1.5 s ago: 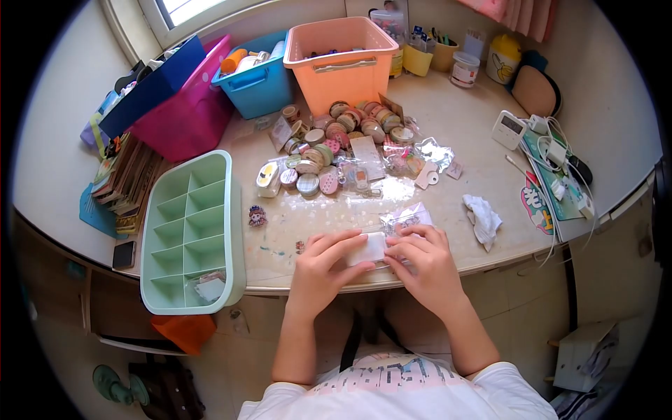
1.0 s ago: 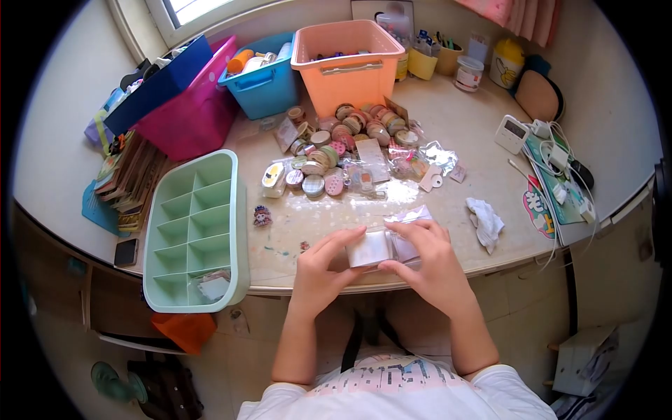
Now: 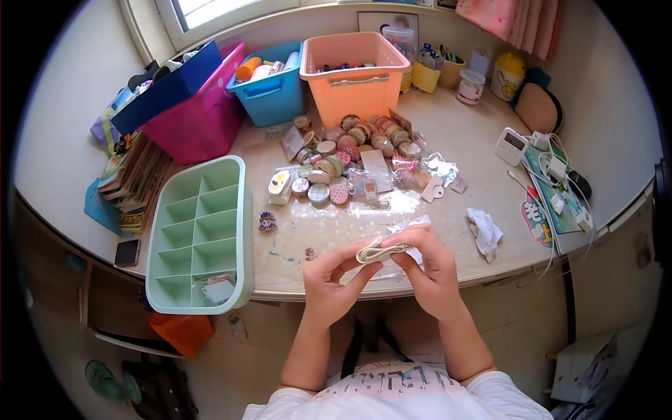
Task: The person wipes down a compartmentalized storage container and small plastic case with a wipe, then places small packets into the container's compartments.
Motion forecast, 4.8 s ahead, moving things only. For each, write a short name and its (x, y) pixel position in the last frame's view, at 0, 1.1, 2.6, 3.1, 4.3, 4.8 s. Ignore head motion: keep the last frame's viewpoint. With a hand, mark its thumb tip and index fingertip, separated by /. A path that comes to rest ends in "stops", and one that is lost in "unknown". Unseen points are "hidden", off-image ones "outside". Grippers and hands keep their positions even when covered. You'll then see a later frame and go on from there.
small clear plastic case with white contents: (380, 252) (379, 263) (375, 259) (340, 298) (184, 291) (182, 286)
left hand: (376, 267)/(369, 239) (378, 279)/(369, 265) (364, 290)/(363, 255) (310, 317)/(301, 296) (169, 290)/(167, 275) (305, 217)/(285, 179)
right hand: (390, 259)/(385, 238) (417, 247)/(434, 219) (376, 293)/(374, 264) (325, 311)/(314, 288) (260, 304)/(234, 286) (398, 231)/(395, 218)

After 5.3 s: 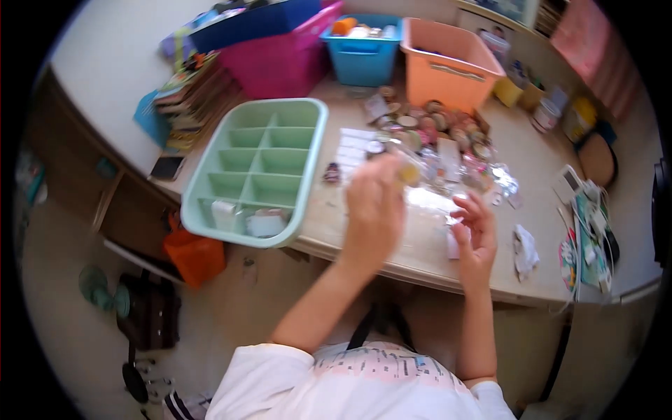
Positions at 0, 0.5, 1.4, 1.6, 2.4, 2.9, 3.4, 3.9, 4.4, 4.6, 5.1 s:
mint green compartment container: (256, 171) (256, 171) (258, 174) (256, 174) (275, 176) (274, 179) (279, 186) (315, 195) (313, 188) (309, 186) (298, 179)
white and yellow sticker packet: (402, 166) (365, 187) (266, 210) (264, 221) (295, 229) (324, 249) stops
small purple cartoon charm: (332, 173) (332, 173) (332, 173) (332, 173) (332, 173) (332, 173) (343, 171) (378, 169) (413, 167) (415, 174) (419, 191)
left hand: (396, 191)/(395, 152) (275, 230)/(262, 203) (257, 255)/(250, 234) (251, 252)/(244, 231) (280, 255)/(285, 246) (274, 269)/(276, 261) (284, 289)/(285, 283) (311, 293)/(314, 285) (301, 282)/(308, 263) (289, 277)/(297, 260) (275, 272)/(290, 252)
right hand: (449, 220)/(454, 201) (345, 202)/(356, 164) (265, 216)/(262, 199) (272, 220)/(263, 209) (314, 254)/(308, 242) (346, 239)/(342, 208) (349, 178)/(346, 165) (391, 192)/(391, 175) (413, 192)/(410, 185) (410, 176)/(415, 172) (405, 138)/(409, 130)

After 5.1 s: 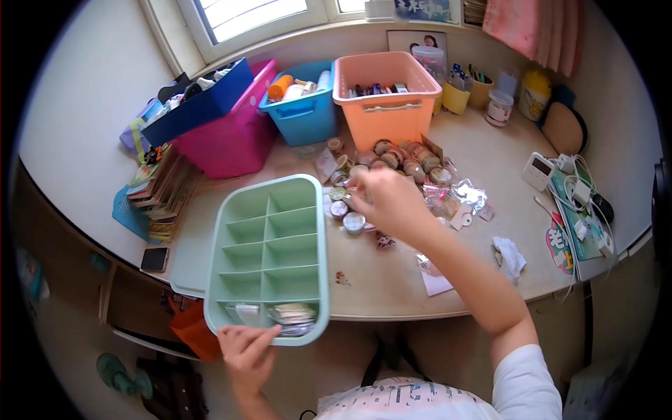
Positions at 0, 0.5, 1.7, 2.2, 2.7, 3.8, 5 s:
mint green compartment container: (268, 258) (268, 270) (263, 279) (265, 272) (263, 274) (289, 261) (267, 276)
flat pale pink packet: (326, 163) hidden (233, 261) (239, 320) stops
left hand: (268, 346)/(275, 329) (261, 343)/(231, 327) (260, 346)/(234, 319) (258, 347)/(232, 323) (260, 347)/(232, 313) (449, 271)/(454, 247) (243, 361)/(229, 338)
right hand: (353, 196)/(356, 186) (324, 157)/(328, 152) (236, 250)/(229, 221) (248, 315)/(239, 310) (292, 306)/(286, 300) (483, 240)/(491, 224) (348, 304)/(321, 296)

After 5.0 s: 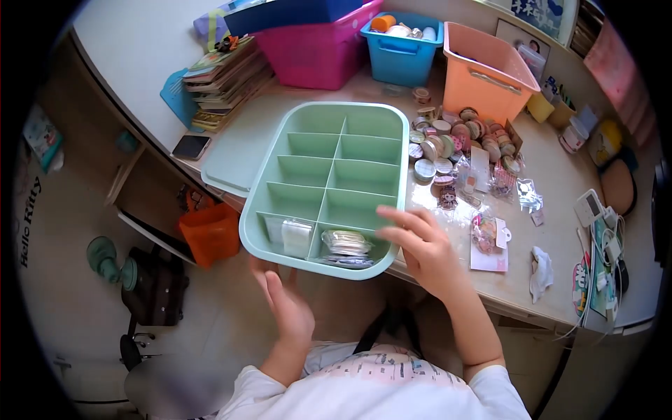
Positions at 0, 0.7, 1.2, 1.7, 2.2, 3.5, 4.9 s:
mint green compartment container: (329, 187) (310, 213) (314, 184) (324, 177) stops
crumpled white wipe: (541, 272) (541, 272) (541, 272) (539, 261) (547, 270) (468, 256) (482, 260)
clear packet of colorful pieces with white hang tag: (487, 231) (487, 231) (487, 231) (487, 231) (485, 233) (452, 254) (466, 252)
left hand: (266, 272)/(253, 244) (207, 212)/(224, 183) (243, 149)/(249, 140) (338, 251)/(335, 233) (485, 245)/(490, 220) (453, 278)/(460, 225) (453, 269)/(466, 228)
right hand: (401, 245)/(384, 225) (415, 279)/(438, 234) (378, 259)/(384, 217) (532, 260)/(540, 251) (541, 264)/(548, 257) (463, 282)/(460, 267) (480, 277)/(482, 271)

